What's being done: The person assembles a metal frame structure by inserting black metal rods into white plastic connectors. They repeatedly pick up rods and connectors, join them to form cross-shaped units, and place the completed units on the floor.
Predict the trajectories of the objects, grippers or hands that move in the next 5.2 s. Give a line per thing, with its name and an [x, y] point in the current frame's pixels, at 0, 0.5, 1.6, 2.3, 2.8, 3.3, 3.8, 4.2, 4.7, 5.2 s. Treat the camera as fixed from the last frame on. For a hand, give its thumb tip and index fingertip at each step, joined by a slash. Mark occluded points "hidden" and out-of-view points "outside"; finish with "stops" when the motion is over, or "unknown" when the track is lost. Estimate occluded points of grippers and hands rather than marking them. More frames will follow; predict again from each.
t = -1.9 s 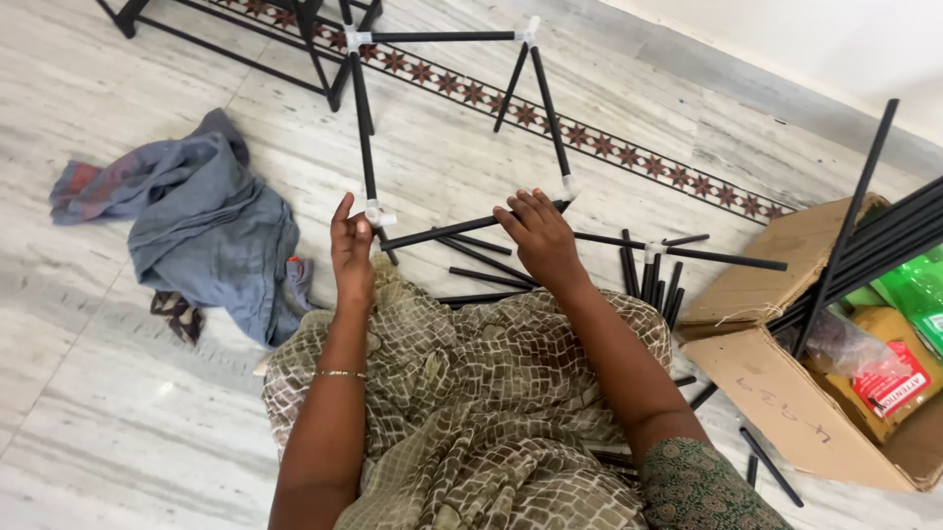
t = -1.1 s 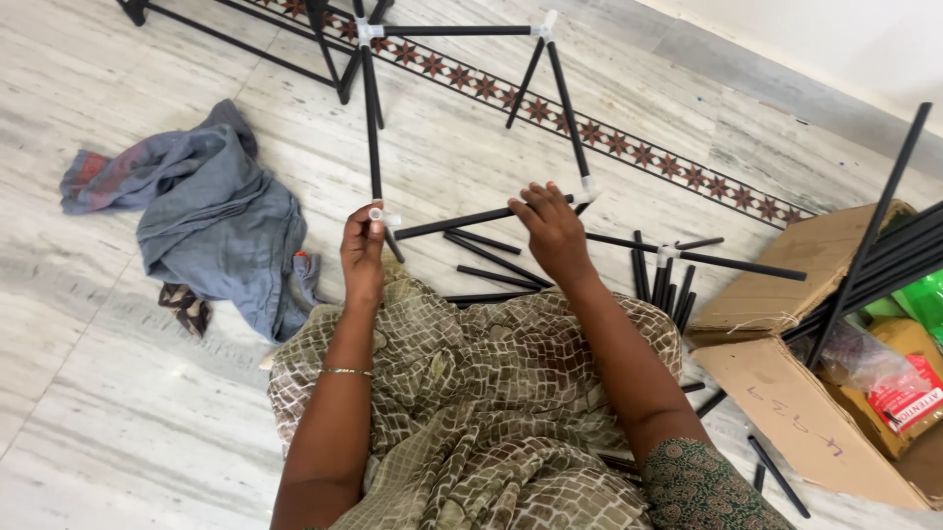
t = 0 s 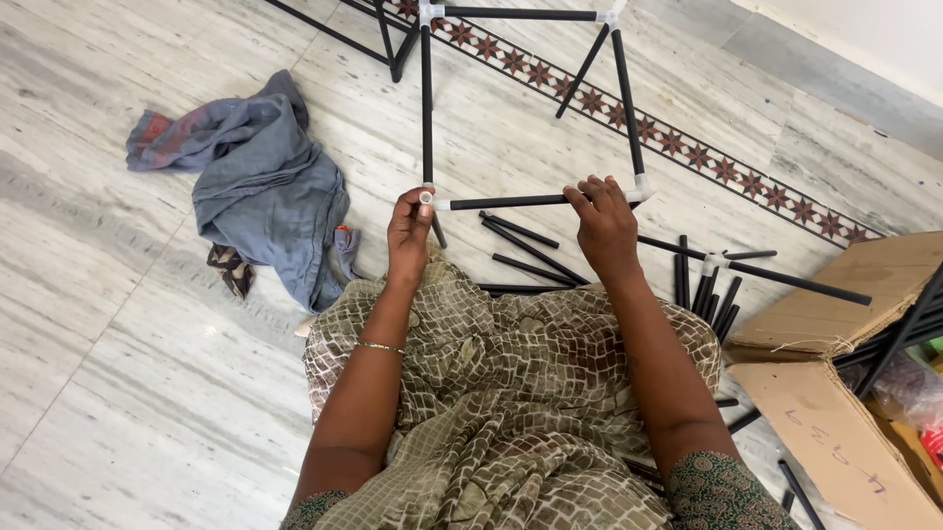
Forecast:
black rod frame with white connectors: [528, 106] [525, 110] [522, 116] [525, 117] [523, 117] [522, 114] [515, 112] [496, 117] [508, 118] [516, 121]
black metal rod: [539, 200] [538, 210] [535, 199] [523, 202] [520, 202] [516, 199] [514, 200] [487, 201] [520, 203] [531, 204]
left hand: [427, 206]/[429, 194] [439, 210]/[436, 196] [525, 234]/[517, 200] [558, 209]/[587, 188] [558, 207]/[585, 189] [558, 206]/[584, 186] [558, 206]/[583, 184] [519, 241]/[472, 205] [433, 216]/[425, 207] [438, 223]/[425, 209]
right hand: [587, 201]/[570, 188] [558, 216]/[550, 201] [600, 217]/[648, 177] [618, 196]/[628, 180] [614, 199]/[624, 183] [610, 199]/[619, 184] [607, 198]/[611, 191] [590, 214]/[609, 184] [586, 220]/[590, 213] [594, 222]/[601, 215]

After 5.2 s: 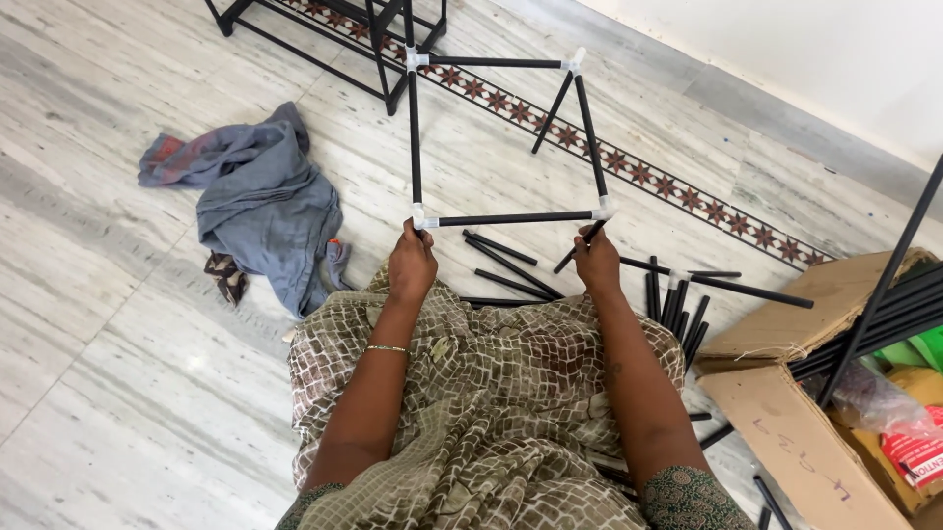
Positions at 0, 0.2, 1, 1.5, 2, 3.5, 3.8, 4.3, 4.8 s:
black rod frame with white connectors: [502, 140] [499, 141] [508, 113] [515, 102] [482, 119] [460, 124] [462, 113] [447, 116] [449, 116]
black metal rod: [516, 218] [511, 218] [514, 175] [510, 121] [513, 179] [515, 175] [514, 173] [482, 181] [484, 185]
black metal rod: [514, 268] [514, 268] [514, 268] [514, 268] [503, 256] [475, 137] [475, 139] [382, 121] [397, 133]
short black metal rod: [513, 286] [513, 286] [513, 286] [513, 286] [513, 286] [513, 286] [513, 286] [499, 279] [538, 229]
left hand: [427, 236]/[416, 222] [425, 239]/[415, 230] [432, 239]/[398, 206] [429, 234]/[401, 211] [437, 238]/[432, 225] [453, 224]/[451, 203] [460, 221]/[458, 205] [405, 216]/[391, 199] [417, 213]/[391, 197]
right hand: [577, 238]/[583, 233] [573, 239]/[582, 230] [574, 234]/[581, 236] [554, 239]/[560, 243] [538, 283]/[539, 277] [447, 198]/[452, 184] [449, 201]/[457, 188] [520, 284]/[516, 270] [546, 253]/[550, 249]

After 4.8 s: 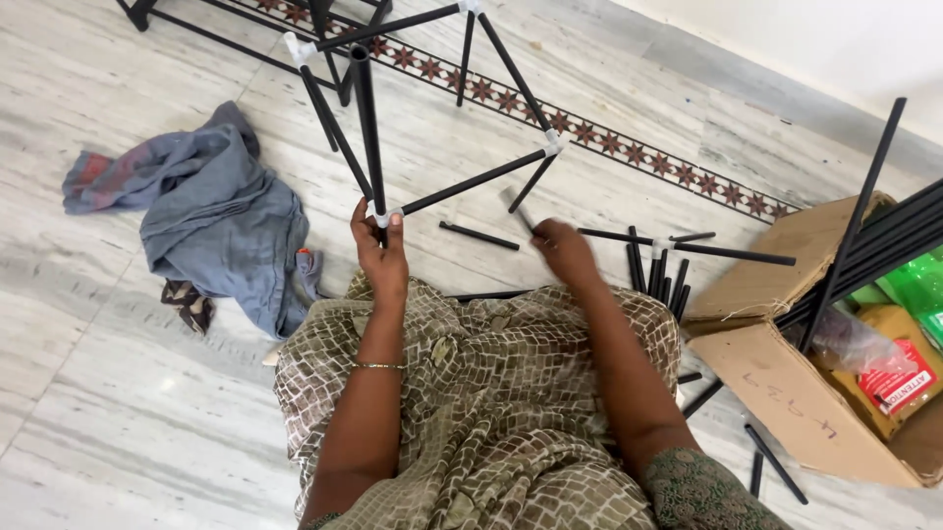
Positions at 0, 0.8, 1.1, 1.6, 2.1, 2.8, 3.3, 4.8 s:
black rod frame with white connectors: [424, 106] [444, 100] [441, 102] [451, 123] stops
black metal rod: [473, 183] [482, 177] [480, 179] [487, 200] [476, 201] stops
black metal rod: [370, 132] [371, 126] [369, 128] [386, 145] [360, 151] stops
short black metal rod: [523, 218] [446, 259] stops
cross-shaped rod and connector unit: [662, 244] [662, 244] [662, 244] [609, 201] [598, 212] [558, 289] [561, 389] [560, 373]
black metal rod: [734, 253] [734, 253] [734, 253] [673, 197] [659, 205] [614, 202] [678, 313] [631, 266]
left hand: [396, 215]/[364, 200] [403, 204]/[372, 190] [400, 208]/[370, 193] [408, 222]/[377, 202] [427, 238]/[365, 222] [543, 292]/[530, 265] [584, 363]/[581, 352] [579, 340]/[558, 365]
right hand: [535, 243]/[539, 237] [717, 241]/[736, 259] [700, 230]/[700, 232] [659, 208]/[666, 201] [668, 195]/[666, 196] [553, 381]/[544, 379] [566, 379]/[561, 335] [572, 340]/[582, 314]

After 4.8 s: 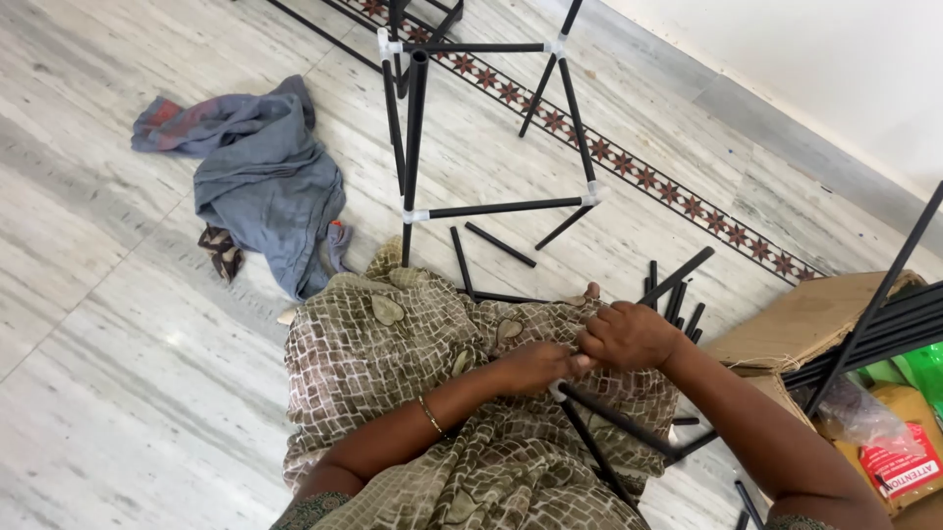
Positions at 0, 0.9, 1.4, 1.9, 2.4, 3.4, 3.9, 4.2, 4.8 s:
cross-shaped rod and connector unit: [558, 390] [550, 385] [554, 381] [555, 376] [557, 371] [558, 366] [563, 360] [573, 360] [577, 363]
black metal rod: [648, 299] [715, 117] [705, 110] [705, 112] [708, 115] [702, 123] [663, 142] stops
left hand: [584, 361]/[558, 382] [546, 375]/[536, 389] [547, 374]/[533, 390] [546, 375]/[529, 389] [546, 373]/[533, 389] [543, 370]/[529, 383] [528, 364]/[513, 375] [523, 359]/[511, 377] [520, 366]/[516, 383]
right hand: [577, 359]/[591, 337] [813, 78]/[735, 110] [795, 69]/[721, 107] [796, 75]/[718, 113] [803, 83]/[723, 121] [781, 98]/[709, 132] [698, 223]/[694, 221] [644, 316]/[656, 311] [637, 381]/[632, 366]

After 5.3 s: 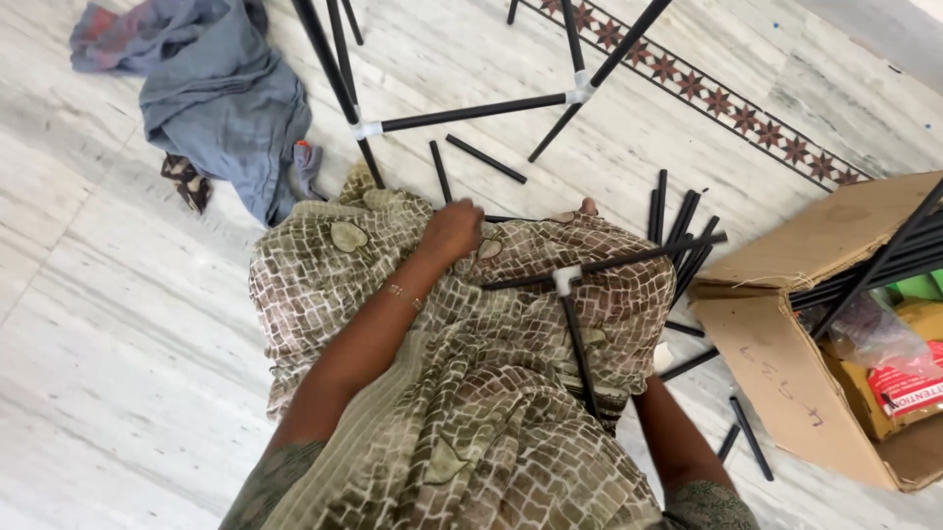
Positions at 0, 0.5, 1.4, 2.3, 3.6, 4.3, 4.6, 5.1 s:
black rod frame with white connectors: [457, 37] [457, 37] [457, 37] [457, 37] outside [534, 70] [549, 65] [533, 73]
black metal rod: [473, 112] [473, 112] [473, 112] [473, 112] [572, 63] [636, 84] [654, 74] [635, 87]
black metal rod: [628, 41] [628, 41] [628, 41] [628, 41] outside outside outside outside
long black metal rod: hidden [503, 220] [509, 215] [241, 165] [266, 113] [406, 146] [434, 145] [402, 154]
long black metal rod: hidden hidden [528, 213] [253, 145] [288, 97] [425, 142] [454, 149] [427, 145]
black metal rod: hidden hidden hidden outside outside [433, 84] [463, 62] [462, 218]
left hand: [475, 231]/[473, 228] [465, 219]/[471, 211] [513, 244]/[523, 233] [299, 139]/[295, 145] [334, 133]/[328, 138] [438, 156]/[417, 127] [450, 150]/[435, 129] [445, 164]/[431, 140]
right hand: [602, 303]/[600, 295] [608, 299]/[610, 296] [539, 258]/[526, 257] [392, 186]/[419, 109] [454, 99]/[464, 82] [494, 138]/[485, 98] [475, 60]/[447, 75] [468, 172]/[452, 174]

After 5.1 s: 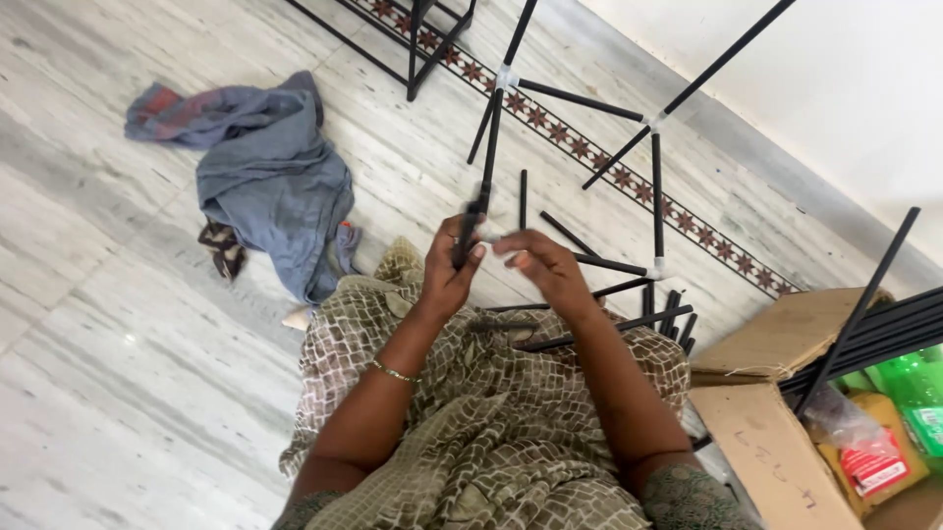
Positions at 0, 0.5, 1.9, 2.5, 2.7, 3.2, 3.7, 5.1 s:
black rod frame with white connectors: [573, 178] [577, 170] [578, 172] [567, 173] [568, 176] [583, 163] [584, 158] [550, 167]
black metal rod: [657, 196] [662, 186] [669, 190] [659, 192] [663, 194] [681, 183] [683, 176] [642, 185]
black metal rod: [726, 56] [721, 44] [741, 47] [712, 90] [713, 91] [731, 83] hidden [684, 70]
long black metal rod: [466, 236] [636, 155] [532, 159] [532, 159] [517, 163] [528, 152] [533, 140] [467, 135]
long black metal rod: [474, 228] [471, 222] [431, 225] [840, 315] [823, 229] [787, 231] [802, 223] [732, 210]
left hand: [487, 245]/[480, 225] [485, 236]/[476, 218] [464, 247]/[448, 228] [602, 304]/[594, 254] [584, 280]/[590, 256] [575, 278]/[604, 251] [579, 273]/[606, 247] [444, 253]/[440, 248]
right hand: [519, 254]/[499, 255] [659, 164]/[609, 167] [582, 219]/[549, 189] [779, 305]/[755, 313] [781, 216]/[753, 253] [753, 227]/[733, 259] [763, 223]/[736, 253] [617, 286]/[606, 268]

